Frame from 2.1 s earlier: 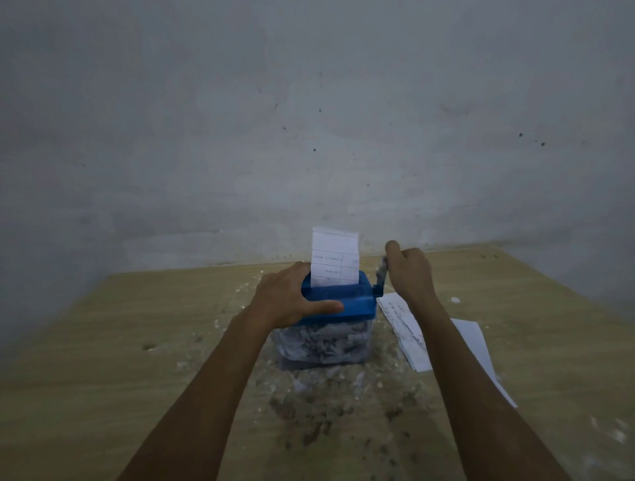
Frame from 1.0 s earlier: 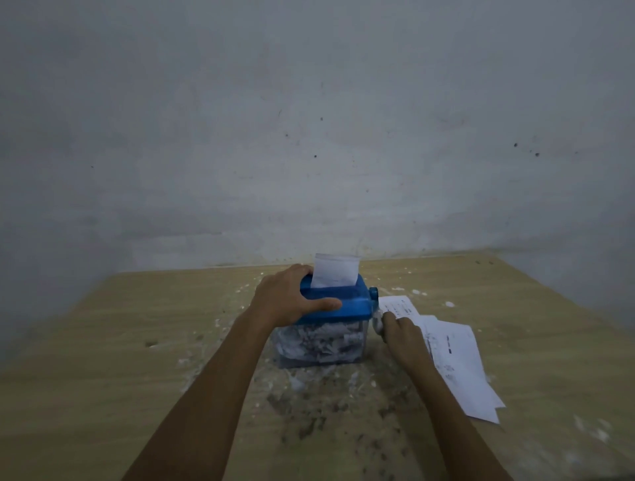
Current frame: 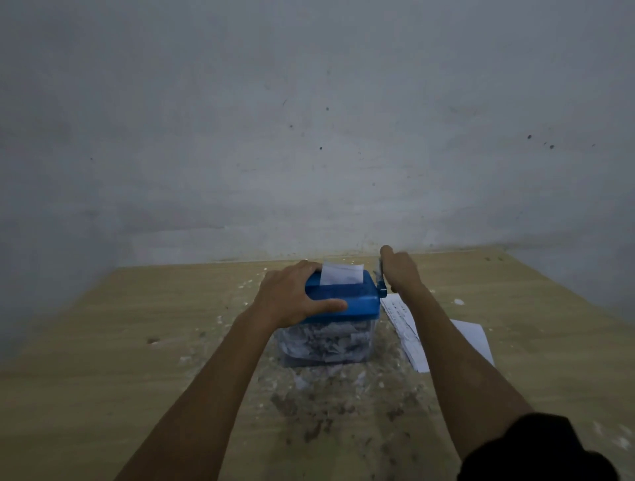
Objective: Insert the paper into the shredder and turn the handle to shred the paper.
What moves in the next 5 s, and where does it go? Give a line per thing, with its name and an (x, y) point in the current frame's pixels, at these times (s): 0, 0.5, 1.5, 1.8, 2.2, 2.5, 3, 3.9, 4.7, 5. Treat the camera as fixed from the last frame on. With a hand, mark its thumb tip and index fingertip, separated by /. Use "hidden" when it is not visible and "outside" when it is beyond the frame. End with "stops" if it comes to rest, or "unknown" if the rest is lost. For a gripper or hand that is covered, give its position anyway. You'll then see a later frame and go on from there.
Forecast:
blue hand-crank paper shredder: (328, 319) (331, 320) (329, 321) (328, 321) (335, 325) (341, 329) (337, 326) (335, 359) stops
white paper strip with bold heading: (475, 343) (475, 343) (475, 343) (475, 343) (475, 343) (475, 343) (475, 343) (579, 447) (546, 433) (607, 448)
left hand: (346, 301)/(323, 269) (347, 299)/(325, 268) (345, 300)/(327, 270) (346, 299)/(326, 269) (349, 300)/(327, 269) (349, 302)/(328, 270) (346, 298)/(326, 268) (349, 302)/(321, 271) (337, 312)/(315, 272) (337, 297)/(321, 277)
right hand: (384, 247)/(378, 272) (394, 321)/(392, 332) (389, 242)/(377, 268) (378, 285)/(376, 293) (402, 320)/(399, 335) (402, 259)/(392, 290) (385, 256)/(379, 276) (427, 330)/(434, 353) (486, 354)/(487, 354) (479, 316)/(478, 329)

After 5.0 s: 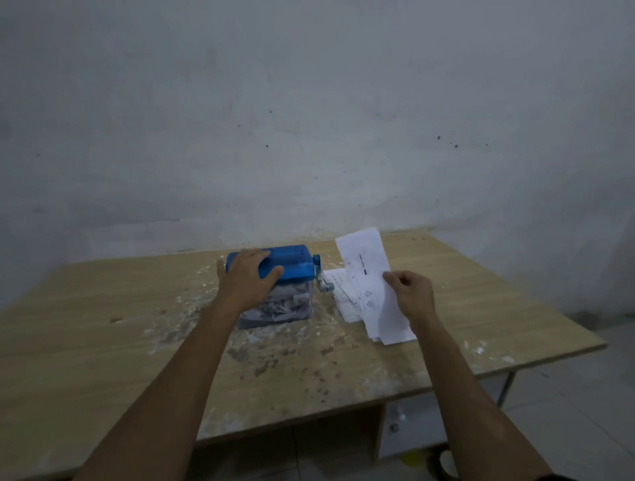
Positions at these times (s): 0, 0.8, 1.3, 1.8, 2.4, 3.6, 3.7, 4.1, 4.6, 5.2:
white paper strip with bold heading: (375, 286) (297, 268) (278, 254) (283, 268) (293, 277) (271, 225) (266, 219) (259, 200) (260, 199) (263, 206)
left hand: (279, 265)/(267, 252) (286, 249)/(279, 267) (269, 240)/(273, 253) (276, 248)/(271, 267) (313, 242)/(286, 215) (269, 210)/(270, 210) (265, 204)/(266, 205) (253, 208)/(257, 215) (259, 215)/(258, 228) (264, 231)/(252, 244)
right hand: (386, 273)/(386, 283) (314, 241)/(318, 254) (308, 233)/(303, 239) (315, 220)/(307, 226) (332, 234)/(328, 239) (301, 191)/(299, 197) (297, 186)/(296, 191) (285, 170)/(283, 176) (289, 173)/(287, 179) (311, 228)/(309, 234)

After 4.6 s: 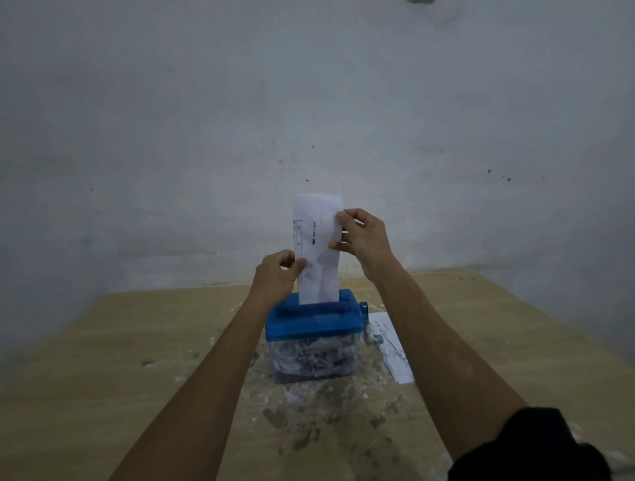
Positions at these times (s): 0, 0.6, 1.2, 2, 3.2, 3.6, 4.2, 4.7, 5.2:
white paper strip with bold heading: (317, 250) (321, 258) (325, 263) (327, 261) (324, 270) (325, 276) stops
left hand: (304, 257)/(302, 271) (307, 273)/(295, 288) (306, 275)/(300, 284) (316, 278)/(301, 286) (331, 293)/(303, 277) (334, 316)/(312, 290) stops
right hand: (338, 213)/(335, 219) (359, 272)/(356, 278) (372, 313)/(380, 338) (368, 266)/(364, 288) (385, 303)/(385, 326) (384, 298)/(387, 331) (368, 277)/(363, 294) (378, 343)/(373, 344) (386, 283)/(386, 305)

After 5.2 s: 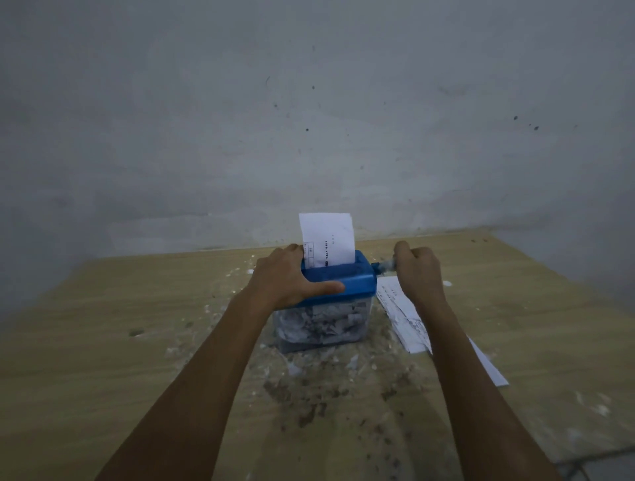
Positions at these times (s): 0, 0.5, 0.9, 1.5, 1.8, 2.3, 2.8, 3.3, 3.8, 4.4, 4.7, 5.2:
white paper strip with bold heading: (327, 241) (330, 246) (329, 251) (331, 258) (330, 261) (331, 264) hidden hidden hidden hidden hidden hidden
right hand: (400, 246)/(400, 270) (379, 231)/(374, 253) (379, 296)/(378, 302) (403, 247)/(397, 275) (388, 221)/(376, 244) (379, 290)/(377, 296) (398, 296)/(387, 301) (387, 226)/(377, 248) (387, 290)/(388, 291) (412, 258)/(420, 280) (399, 219)/(399, 246) (380, 231)/(377, 252)

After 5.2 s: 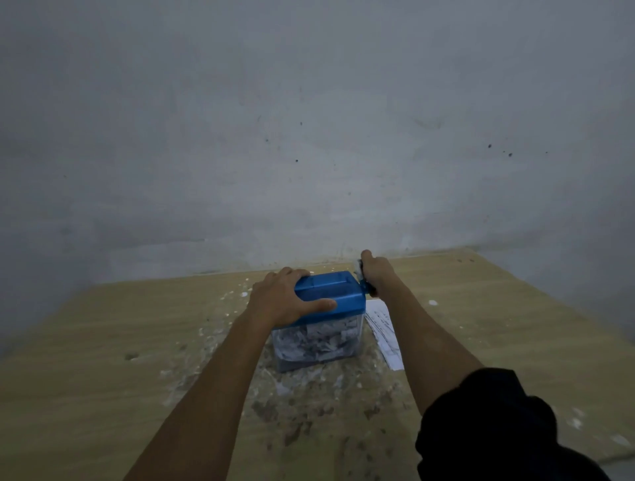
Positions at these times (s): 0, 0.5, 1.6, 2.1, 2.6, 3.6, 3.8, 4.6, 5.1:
white paper strip with boxed illustration: (437, 358) (437, 358) (445, 359) (395, 256) (325, 218) (315, 232) (314, 223) (313, 234) (312, 263)
left hand: (334, 302)/(308, 275) (337, 302)/(308, 275) (330, 302)/(303, 273) (354, 253)/(348, 253) (308, 237)/(313, 243) (301, 246)/(304, 250) (302, 240)/(305, 247) (304, 267)/(293, 283) (304, 270)/(294, 283)
right hand: (364, 254)/(362, 274) (373, 287)/(370, 315) (446, 341)/(452, 346) (408, 233)/(402, 238) (349, 206)/(343, 213) (337, 219)/(336, 220) (337, 212)/(336, 214) (352, 248)/(348, 257) (364, 317)/(364, 318)

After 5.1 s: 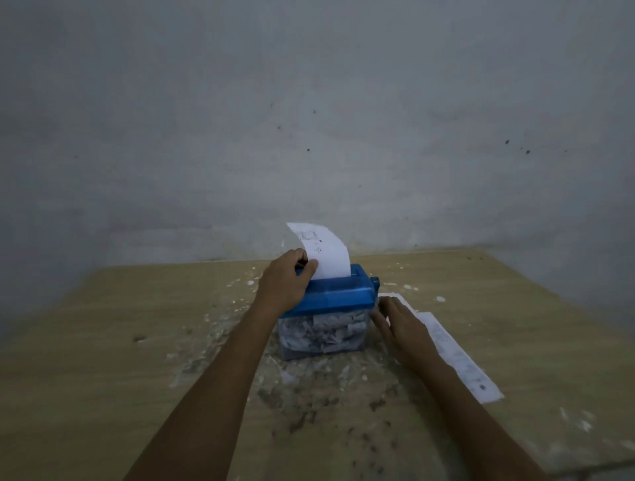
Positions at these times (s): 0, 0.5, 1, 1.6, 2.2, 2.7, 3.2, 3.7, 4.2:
white paper strip with boxed illustration: (323, 252) (331, 264) (337, 261) (337, 255) (333, 270) (336, 267) (336, 253) stops
left hand: (313, 259)/(303, 272) (325, 267)/(309, 266) (343, 291)/(320, 261) (341, 290)/(321, 261) (342, 293)/(315, 270) stops
right hand: (373, 309)/(372, 311) (384, 281)/(390, 308) (386, 276)/(403, 308) (380, 233)/(380, 256) (372, 296)/(370, 305) (395, 309)/(391, 314) (395, 239)/(388, 263) (377, 252)/(375, 268) (388, 313)/(387, 319)

